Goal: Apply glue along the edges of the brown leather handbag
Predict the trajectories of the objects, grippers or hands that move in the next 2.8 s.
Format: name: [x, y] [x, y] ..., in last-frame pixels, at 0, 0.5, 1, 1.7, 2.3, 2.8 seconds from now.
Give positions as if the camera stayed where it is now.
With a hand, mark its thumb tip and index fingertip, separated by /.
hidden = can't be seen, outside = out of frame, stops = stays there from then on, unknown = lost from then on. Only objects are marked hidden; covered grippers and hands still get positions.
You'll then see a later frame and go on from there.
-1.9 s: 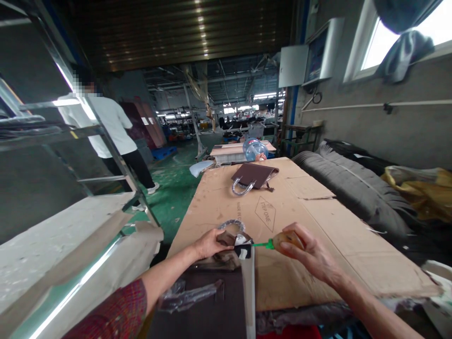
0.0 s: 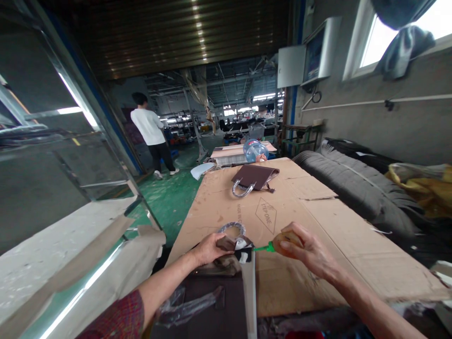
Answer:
brown leather handbag: [210, 293] [210, 298] [209, 308] [208, 321] [210, 326] [209, 327]
glue bottle with green nozzle: [286, 244] [288, 255] [290, 264] [293, 275] [298, 292] [298, 304]
right hand: [282, 244]/[284, 244] [282, 252]/[284, 254] [284, 262]/[286, 263] [290, 279]/[286, 277] [295, 294]/[290, 287] [297, 307]/[292, 299]

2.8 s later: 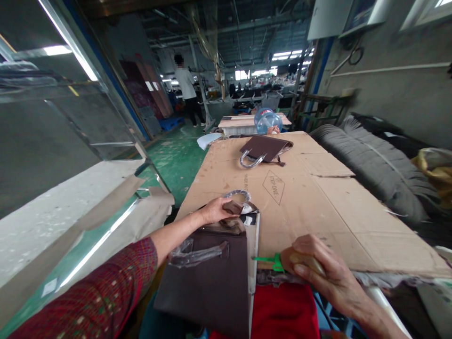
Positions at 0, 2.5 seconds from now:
brown leather handbag: [213, 269] [218, 242]
glue bottle with green nozzle: [299, 263] [400, 310]
left hand: [239, 218]/[239, 212] [221, 216]/[214, 213]
right hand: [297, 265]/[293, 258] [428, 306]/[393, 276]

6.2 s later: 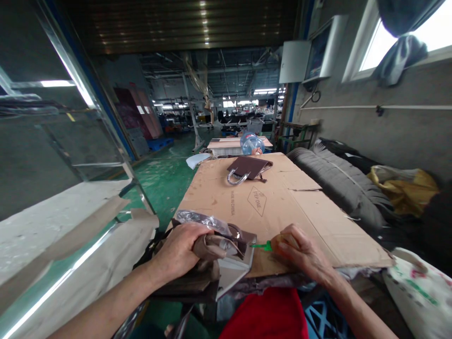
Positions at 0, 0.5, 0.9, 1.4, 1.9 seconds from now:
brown leather handbag: [210, 260] [210, 266] [209, 271] [206, 276] [206, 277]
glue bottle with green nozzle: [283, 246] [285, 244] [285, 253] [286, 260] [285, 260]
right hand: [280, 243]/[283, 246] [282, 244]/[283, 246] [283, 252]/[283, 252] [284, 263]/[283, 260] [284, 262]/[282, 258]

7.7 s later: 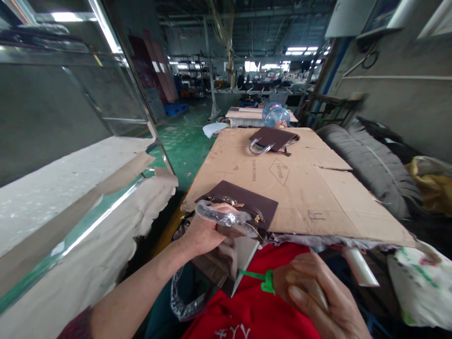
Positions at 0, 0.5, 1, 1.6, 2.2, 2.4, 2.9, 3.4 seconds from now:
brown leather handbag: [228, 231] [229, 231] [231, 230] [231, 229] [231, 229] [233, 229] [225, 198] [242, 171]
glue bottle with green nozzle: [297, 286] [297, 306] [300, 310] [303, 310] [302, 302] [301, 299] [334, 236] [360, 186]
left hand: [234, 227]/[242, 220] [237, 231]/[245, 223] [237, 229]/[241, 220] [241, 228]/[242, 217] [241, 227]/[241, 218] [240, 229]/[242, 221] [227, 191]/[231, 189] [244, 204]/[233, 204]
right hand: [296, 281]/[294, 272] [294, 301]/[293, 284] [299, 310]/[296, 291] [304, 308]/[301, 289] [300, 309]/[301, 280] [308, 295]/[302, 263] unknown

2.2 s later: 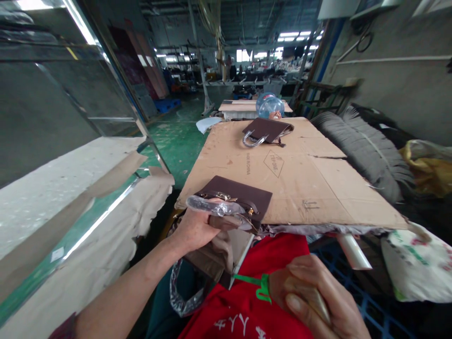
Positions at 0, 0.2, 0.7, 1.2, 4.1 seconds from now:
brown leather handbag: [223, 224] [225, 225] [214, 194] [230, 165] [224, 172]
glue bottle with green nozzle: [294, 293] [294, 290] [326, 225] [352, 173] [255, 170]
left hand: [233, 222]/[234, 213] [232, 223]/[235, 215] [216, 186]/[220, 184] [234, 198]/[222, 199] [243, 196]/[241, 171]
right hand: [292, 299]/[293, 272] [300, 285]/[294, 254] unknown

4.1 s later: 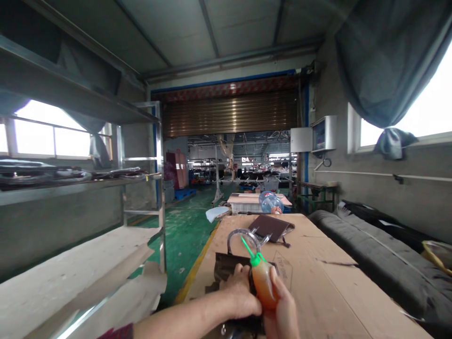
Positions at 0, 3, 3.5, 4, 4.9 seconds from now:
brown leather handbag: [237, 282] [202, 309] [226, 338] outside outside
glue bottle with green nozzle: [264, 282] hidden hidden outside [304, 337]
left hand: [255, 317]/[252, 281] [218, 266]/[218, 264] [254, 298]/[254, 290] [254, 311]/[252, 308] [254, 307]/[249, 307]

